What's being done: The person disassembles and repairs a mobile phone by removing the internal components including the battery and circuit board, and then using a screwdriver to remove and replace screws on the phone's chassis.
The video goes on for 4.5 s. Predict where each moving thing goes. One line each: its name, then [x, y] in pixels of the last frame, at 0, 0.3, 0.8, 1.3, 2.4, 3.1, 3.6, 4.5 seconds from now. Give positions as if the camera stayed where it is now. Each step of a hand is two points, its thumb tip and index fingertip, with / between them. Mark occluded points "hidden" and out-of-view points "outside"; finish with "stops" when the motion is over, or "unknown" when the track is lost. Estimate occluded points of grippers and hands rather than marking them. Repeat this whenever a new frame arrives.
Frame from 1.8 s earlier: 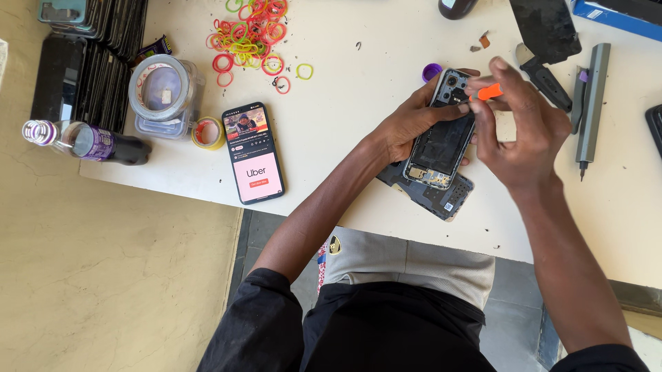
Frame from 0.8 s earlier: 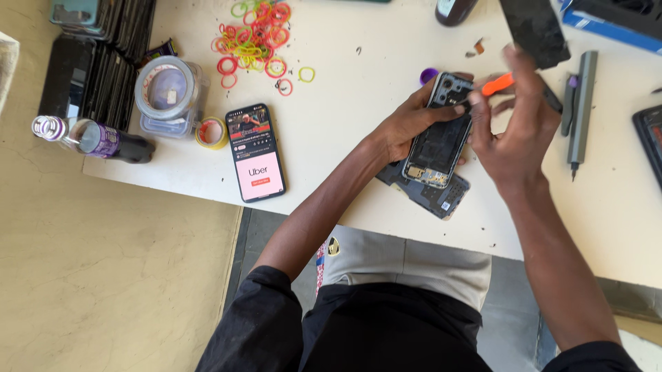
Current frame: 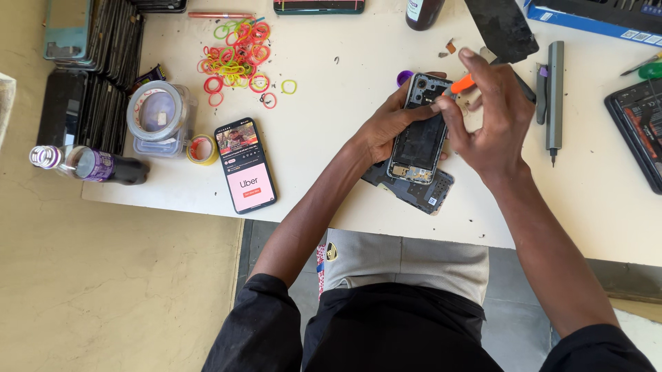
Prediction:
orange-handled screwdriver: [460, 85] [460, 86] [462, 85] [466, 81] [461, 86] [454, 92] [452, 90] [439, 92]
left hand: [440, 107]/[442, 80] [436, 105]/[439, 79] [440, 115]/[442, 80] [438, 115]/[438, 82] [437, 116]/[439, 80] [432, 100]/[438, 88] [439, 114]/[437, 83] [438, 121]/[435, 87]
right hand: [443, 96]/[466, 57] [437, 96]/[463, 59] [441, 95]/[463, 58] [440, 92]/[473, 54] [459, 81]/[471, 60] [460, 89]/[466, 68] [463, 88]/[463, 67] [439, 97]/[448, 68]

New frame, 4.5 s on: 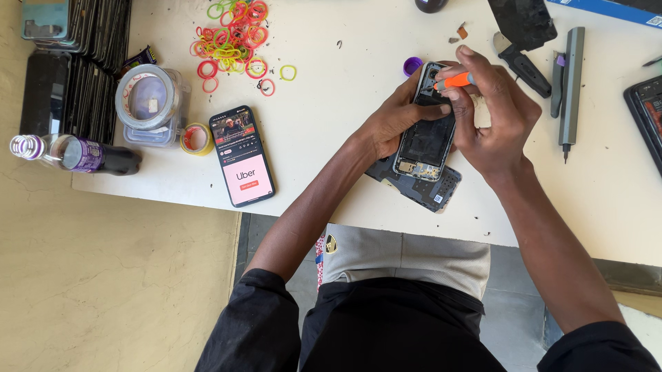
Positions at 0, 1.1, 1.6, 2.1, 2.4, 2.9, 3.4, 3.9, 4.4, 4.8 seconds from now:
orange-handled screwdriver: [454, 81] [454, 71] [455, 71] [449, 75] [451, 72] [447, 73] [459, 68] [450, 74] [456, 67] [463, 68]
right hand: [453, 86]/[466, 54] [459, 71]/[467, 37] [454, 70]/[472, 36] [443, 78]/[456, 46] [446, 75]/[461, 40] [441, 82]/[457, 50] [445, 74]/[470, 38] [441, 74]/[456, 45] [449, 73]/[471, 38] [467, 65]/[479, 35]

